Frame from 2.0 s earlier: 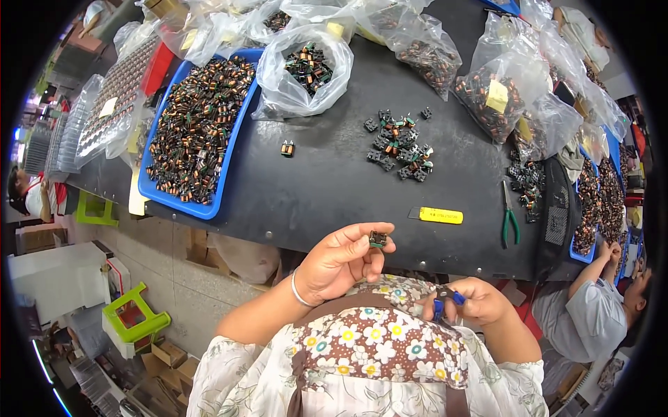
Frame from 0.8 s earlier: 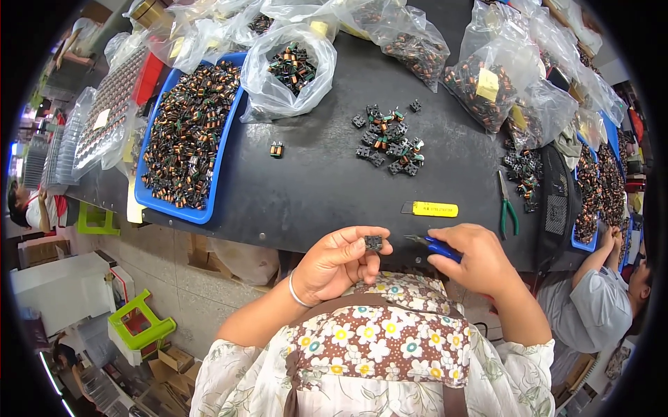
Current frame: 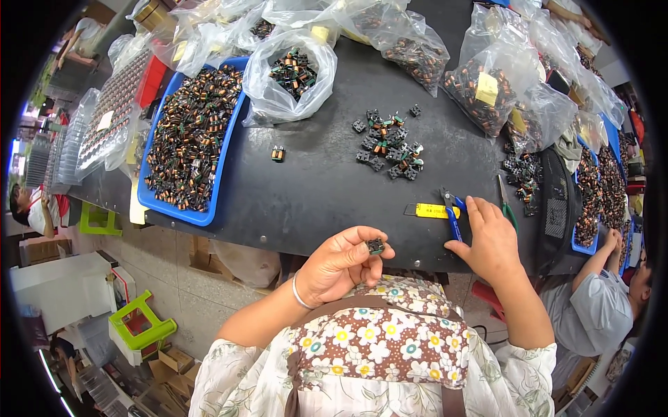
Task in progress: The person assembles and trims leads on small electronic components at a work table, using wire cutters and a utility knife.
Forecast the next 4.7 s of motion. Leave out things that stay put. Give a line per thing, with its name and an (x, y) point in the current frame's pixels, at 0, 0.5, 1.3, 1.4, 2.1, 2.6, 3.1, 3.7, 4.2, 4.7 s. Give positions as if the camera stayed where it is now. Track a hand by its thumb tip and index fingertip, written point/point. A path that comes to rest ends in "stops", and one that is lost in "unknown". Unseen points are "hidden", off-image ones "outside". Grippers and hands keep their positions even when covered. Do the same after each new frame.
blue-handled wire cutters: (452, 214) (441, 259) (429, 262) (430, 262) (435, 264) (438, 264) (430, 263) (415, 278) (424, 258) (425, 258)
small black coil component: (376, 247) (379, 249) (381, 255) (382, 255) (384, 257) (384, 259) (378, 253) (380, 251) stops
left hand: (362, 246)/(383, 235) (366, 249)/(389, 234) (374, 261)/(390, 243) (374, 261)/(390, 244) (377, 262)/(391, 247) (377, 264)/(390, 249) (372, 259)/(383, 239) (378, 260)/(377, 239) (361, 240)/(381, 233) (368, 244)/(386, 237)
right hand: (456, 242)/(473, 198) (452, 273)/(454, 239) (443, 277)/(442, 242) (443, 277)/(442, 242) (443, 280)/(445, 250) (450, 280)/(447, 251) (436, 275)/(432, 265) (415, 270)/(411, 288) (437, 273)/(434, 241) (438, 273)/(436, 237)

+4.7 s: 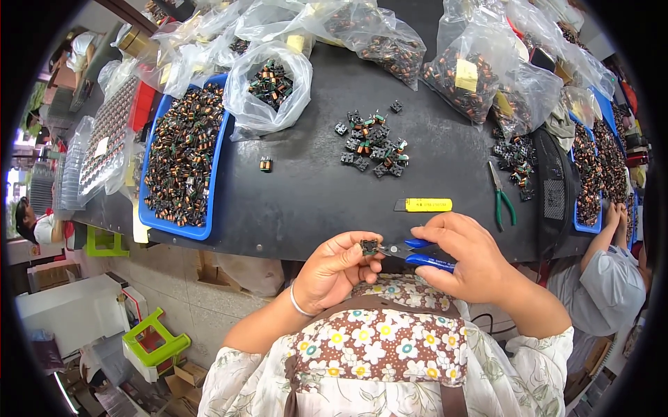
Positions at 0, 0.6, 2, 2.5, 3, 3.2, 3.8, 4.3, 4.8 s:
blue-handled wire cutters: (415, 253) (419, 257) (515, 209) stops
yellow utility knife: (425, 204) (425, 204) (425, 204) (407, 207) (449, 157) (448, 160) (445, 168) (442, 174) (440, 184)
small black coil component: (396, 106) (396, 106) (396, 106) (387, 110) (377, 115) (359, 177) (377, 205) (379, 207) (388, 209)
small black coil component: hidden hidden hidden hidden hidden hidden hidden (428, 176) (418, 191)
left hand: (356, 245)/(374, 236) (362, 251)/(375, 236) (427, 233)/(434, 231) (400, 125)/(399, 111) (389, 121)/(386, 110) (361, 176)/(364, 165) (370, 202)/(381, 194) (373, 208)/(387, 192) (384, 212)/(389, 202)
right hand: (429, 268)/(423, 232) (431, 270)/(425, 237) (528, 166)/(531, 155) (416, 216)/(417, 205) (441, 158)/(440, 154) (417, 165)/(417, 150) (424, 169)/(426, 163) (437, 188)/(432, 167) (427, 198)/(419, 184)

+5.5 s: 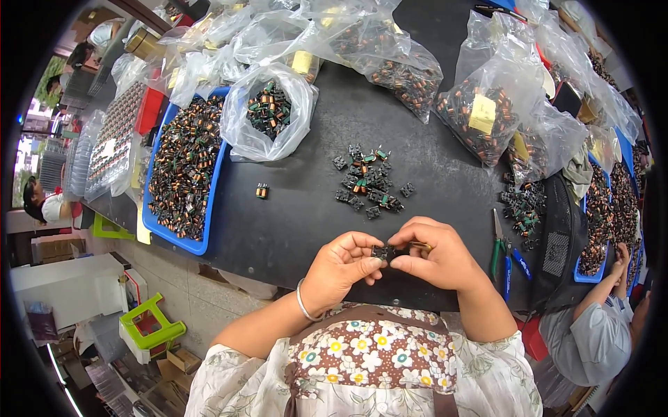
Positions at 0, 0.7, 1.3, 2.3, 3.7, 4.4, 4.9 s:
yellow utility knife: (420, 246) (416, 248) (406, 249) (394, 252) (397, 252) (407, 215) (416, 225)
small black coil component: (390, 252) (383, 255) (379, 255) (384, 262) (384, 260) (367, 266) (387, 251)
left hand: (377, 260)/(379, 245) (372, 251)/(382, 247) (365, 249)/(380, 243) (373, 255)/(384, 251) (371, 251)/(387, 247) (365, 244)/(380, 251) (379, 251)/(391, 247)
right hand: (398, 259)/(397, 241) (395, 262)/(400, 252) (402, 249)/(398, 238) (398, 259)/(405, 259) (399, 258)/(406, 260) (396, 220)/(403, 204) (409, 226)/(402, 206)

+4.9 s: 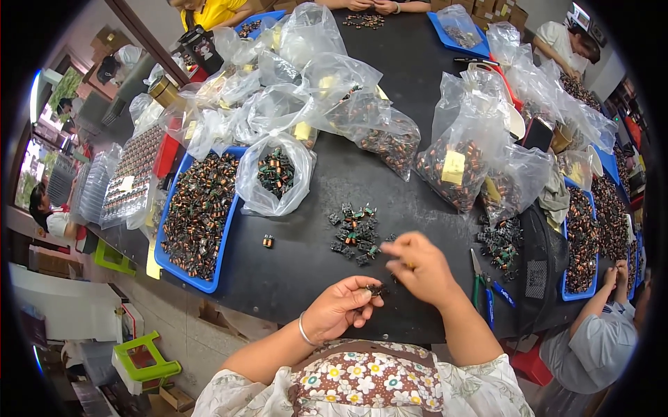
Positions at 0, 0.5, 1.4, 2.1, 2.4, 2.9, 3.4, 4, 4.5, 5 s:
yellow utility knife: (397, 266) (406, 274) (405, 282) (407, 275) (405, 287) (404, 285) (404, 287) (404, 255) (396, 259) (410, 272)
small black coil component: (374, 290) (349, 296) hidden hidden hidden hidden hidden hidden hidden hidden
small black coil component: hidden hidden hidden (389, 281) (381, 298) (378, 297) (375, 298) (369, 299) (371, 300) (364, 298)
small black coil component: hidden hidden (383, 246) (383, 246) (383, 246) (383, 246) (383, 246) (388, 255) (387, 269) (385, 285)
right hand: (392, 268)/(385, 252) (390, 282)/(387, 272) (384, 297)/(382, 286) (398, 288)/(396, 272) (389, 306)/(382, 291) (385, 304)/(384, 290) (387, 300)/(387, 289) (395, 262)/(398, 249) (385, 267)/(396, 253) (390, 291)/(385, 275)

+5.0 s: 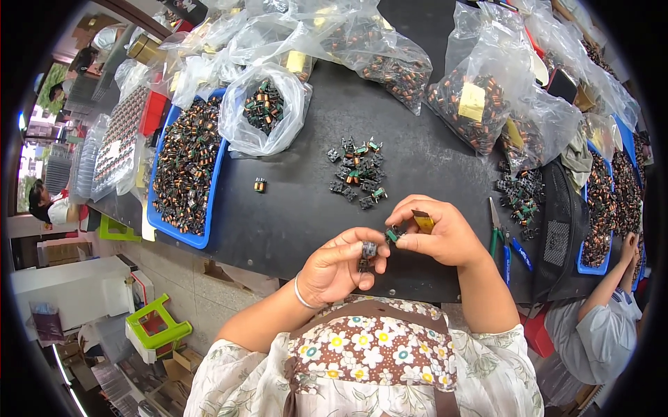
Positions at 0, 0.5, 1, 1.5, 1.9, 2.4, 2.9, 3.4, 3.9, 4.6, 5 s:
yellow utility knife: (423, 221) (414, 232) stops
small black coil component: (394, 235) (387, 247) (384, 246) (383, 247) (382, 247) (381, 245) (377, 243) (366, 251) hidden hidden hidden
left hand: (360, 243)/(380, 236) (377, 250)/(385, 239) (375, 249)/(380, 236) (374, 250)/(381, 237) (370, 246)/(379, 236) (372, 247)/(375, 237) (366, 244)/(371, 233) (355, 245)/(370, 239) (369, 245)/(378, 249) (372, 248)/(387, 243) (369, 248)/(381, 237)
right hand: (399, 242)/(394, 223) (392, 258)/(386, 238) (390, 258)/(399, 239) (391, 255)/(398, 241) (392, 254)/(398, 240) (393, 251)/(392, 238) (399, 243)/(404, 229) (395, 252)/(393, 231) (395, 259)/(386, 240) (393, 256)/(388, 234) (391, 255)/(397, 238)

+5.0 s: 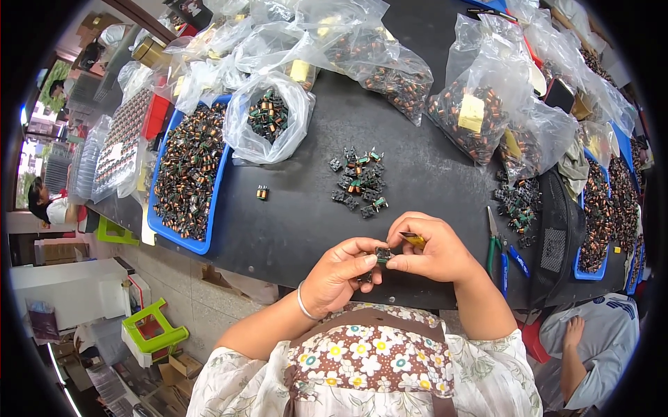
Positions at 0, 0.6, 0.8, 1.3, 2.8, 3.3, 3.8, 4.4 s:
yellow utility knife: (413, 240) (414, 219) (394, 206) (411, 239) (415, 236) (382, 223) (413, 236) (409, 231)
small black coil component: (382, 256) (373, 255) (366, 260) (362, 275) (364, 275) (356, 282) (359, 279) (363, 273)
small black coil component: (380, 203) (380, 203) (380, 205) (378, 250) (379, 252) (370, 264) (372, 272) hidden
small black coil component: (367, 212) (367, 212) (367, 212) (367, 212) (367, 212) (375, 231) (383, 251) (379, 248)
right hand: (391, 263)/(398, 247) (395, 229)/(397, 217) (384, 213)/(391, 198) (391, 251)/(388, 236) (391, 250)/(386, 238) (381, 229)/(376, 211) (392, 258)/(381, 234) (386, 257)/(394, 239)

